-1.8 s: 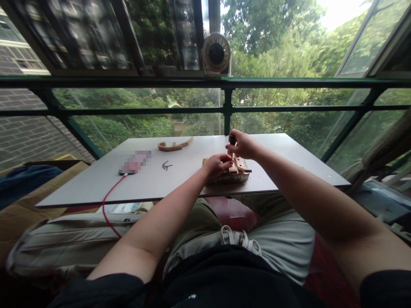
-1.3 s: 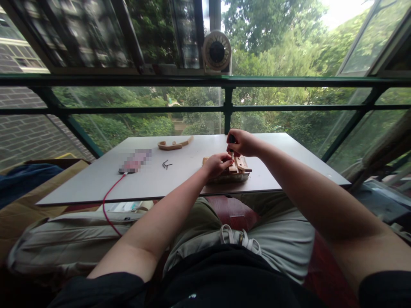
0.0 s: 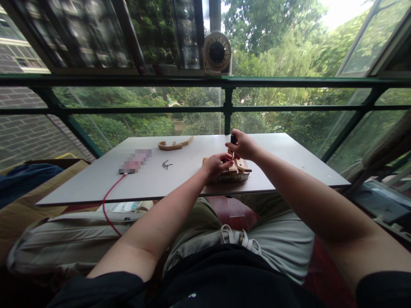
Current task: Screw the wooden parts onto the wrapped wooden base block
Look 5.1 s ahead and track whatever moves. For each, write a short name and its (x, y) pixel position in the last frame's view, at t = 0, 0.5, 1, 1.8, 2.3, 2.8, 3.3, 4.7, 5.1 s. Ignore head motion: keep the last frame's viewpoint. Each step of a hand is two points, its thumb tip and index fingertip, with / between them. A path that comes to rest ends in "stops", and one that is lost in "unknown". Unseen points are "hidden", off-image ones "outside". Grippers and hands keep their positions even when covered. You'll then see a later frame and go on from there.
right hand: (226, 145)/(233, 142) (226, 149)/(228, 142) (227, 147)/(230, 144) (227, 147)/(224, 142) (227, 147)/(228, 145) (226, 146)/(230, 143) (229, 149)/(226, 143) (230, 149)/(223, 144) (228, 150)/(228, 146)

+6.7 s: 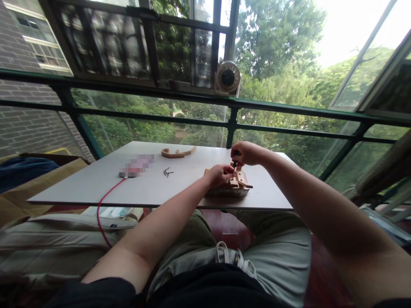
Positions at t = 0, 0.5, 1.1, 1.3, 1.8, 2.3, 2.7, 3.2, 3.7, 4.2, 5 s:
right hand: (235, 159)/(233, 160) (236, 159)/(234, 159) (235, 162)/(234, 161) (234, 162)/(236, 160) (229, 161)/(238, 159) (233, 163)/(231, 156) (234, 161)/(237, 160) (230, 161)/(239, 159) (230, 164)/(235, 159) (234, 160)/(243, 163) (234, 161)/(230, 157)

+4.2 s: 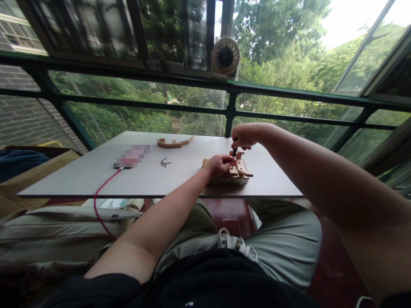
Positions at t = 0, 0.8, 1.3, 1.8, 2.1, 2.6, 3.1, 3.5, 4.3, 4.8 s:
right hand: (234, 148)/(243, 151) (234, 149)/(230, 144) (234, 148)/(240, 151) (228, 146)/(243, 151) (238, 147)/(232, 145) (232, 146)/(245, 150) (228, 144)/(241, 147) (237, 145)/(236, 147) (228, 144)/(243, 147) (238, 149)/(234, 148)

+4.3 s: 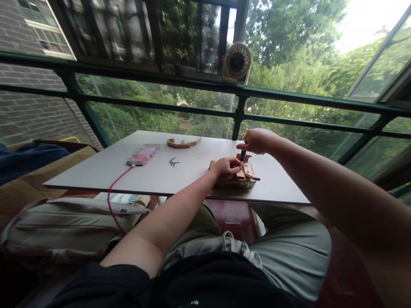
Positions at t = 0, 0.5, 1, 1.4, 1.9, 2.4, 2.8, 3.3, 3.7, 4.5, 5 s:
right hand: (237, 147)/(252, 151) (247, 152)/(242, 151) (241, 152)/(248, 155) (237, 152)/(250, 157) (239, 153)/(245, 154) (244, 156)/(243, 157) (241, 157)/(247, 159) (240, 158)/(246, 158) (244, 160)/(244, 160) (239, 155)/(247, 157) (248, 154)/(247, 157)

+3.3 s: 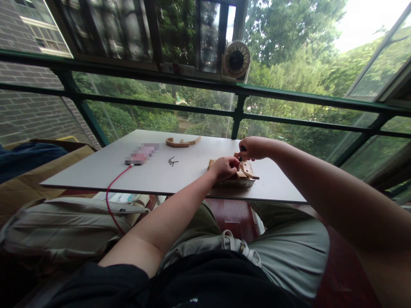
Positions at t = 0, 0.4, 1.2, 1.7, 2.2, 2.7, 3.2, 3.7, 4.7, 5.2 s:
left hand: (236, 170)/(240, 170) (236, 170)/(240, 170) (242, 168)/(241, 168) (243, 168)/(242, 169) (242, 167)/(242, 168) (239, 167)/(242, 167) (235, 163)/(239, 160) (236, 164)/(239, 165) (235, 165)/(239, 168) (234, 162)/(237, 162)
right hand: (239, 157)/(245, 157) (242, 159)/(243, 159) (237, 153)/(246, 156) (247, 153)/(246, 156) (242, 151)/(253, 156) (241, 151)/(252, 157) (238, 152)/(248, 157) (241, 158)/(242, 156) (237, 155)/(241, 153) (237, 161)/(248, 160)

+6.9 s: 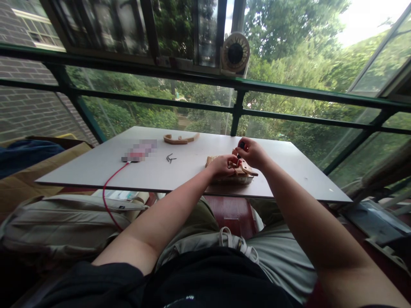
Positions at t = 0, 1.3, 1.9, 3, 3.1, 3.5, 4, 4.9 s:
left hand: (236, 170)/(241, 166) (234, 163)/(234, 161) (238, 150)/(235, 158) (233, 157)/(236, 155) (235, 161)/(238, 159) (234, 163)/(238, 159) (241, 164)/(238, 164) (239, 165)/(239, 167)
right hand: (237, 150)/(240, 150) (236, 148)/(239, 150) (237, 148)/(238, 149) (239, 148)/(242, 151) (239, 148)/(242, 151) (239, 147)/(243, 151) (238, 148)/(240, 151) (240, 148)/(247, 154)

